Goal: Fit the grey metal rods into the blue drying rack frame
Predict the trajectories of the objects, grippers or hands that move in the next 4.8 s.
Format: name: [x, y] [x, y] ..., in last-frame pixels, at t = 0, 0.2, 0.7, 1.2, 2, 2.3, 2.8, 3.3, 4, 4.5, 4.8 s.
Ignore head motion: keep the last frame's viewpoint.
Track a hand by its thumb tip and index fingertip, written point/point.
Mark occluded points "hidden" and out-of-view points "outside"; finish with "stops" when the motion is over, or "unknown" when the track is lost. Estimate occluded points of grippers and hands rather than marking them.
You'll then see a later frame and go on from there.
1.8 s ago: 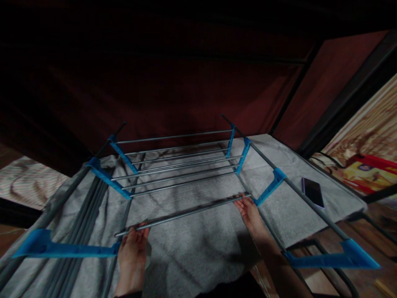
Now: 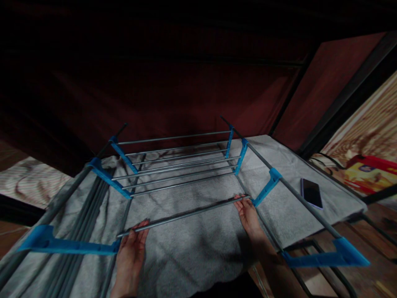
left hand: [136, 230]/[137, 226] [137, 228]/[137, 227] [136, 228]/[137, 228] [138, 230]/[137, 231] [136, 230]/[137, 230] [137, 230]/[136, 230] [137, 229]/[136, 230] [137, 228]/[135, 231] [144, 217]/[139, 230] [145, 220]/[141, 227] [151, 226]/[147, 227]

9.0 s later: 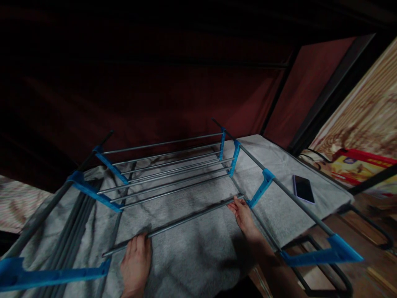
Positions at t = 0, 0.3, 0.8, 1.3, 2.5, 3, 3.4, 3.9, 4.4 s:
left hand: [144, 240]/[147, 238] [145, 239]/[148, 238] [144, 239]/[148, 237] [145, 239]/[149, 236] [147, 239]/[151, 234] [146, 239]/[149, 234] [137, 242]/[140, 237] [140, 239]/[130, 247] [142, 239]/[138, 240]

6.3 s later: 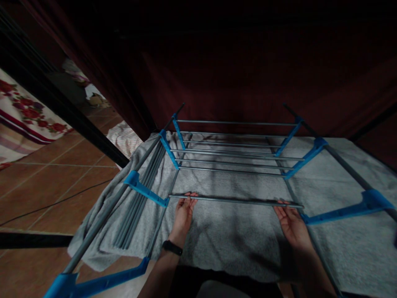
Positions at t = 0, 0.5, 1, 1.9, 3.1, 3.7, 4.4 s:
left hand: [191, 196]/[188, 196] [191, 196]/[188, 196] [192, 196]/[188, 196] [187, 195]/[186, 195] [176, 200]/[174, 202] [184, 196]/[180, 199] [193, 195]/[188, 198]

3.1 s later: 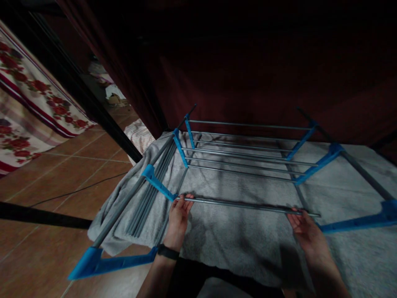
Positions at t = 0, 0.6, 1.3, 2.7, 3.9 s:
grey metal rod: [239, 205] [239, 204] [241, 202] [236, 201] [228, 186]
left hand: [184, 196]/[183, 197] [192, 193]/[188, 195] [200, 193]/[196, 195] [202, 191]/[198, 191] [228, 183]/[223, 182]
right hand: [300, 211]/[301, 212] [297, 211]/[298, 210] [298, 211]/[299, 212] [289, 214]/[294, 214] [289, 219]/[292, 215]

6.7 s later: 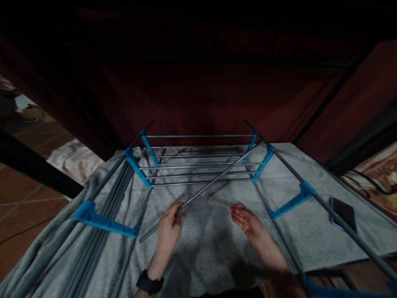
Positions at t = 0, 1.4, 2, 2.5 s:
grey metal rod: [205, 189] [211, 211] stops
left hand: [180, 211]/[184, 206] [173, 223]/[182, 217] stops
right hand: [237, 210]/[238, 208] [252, 206]/[255, 203] stops

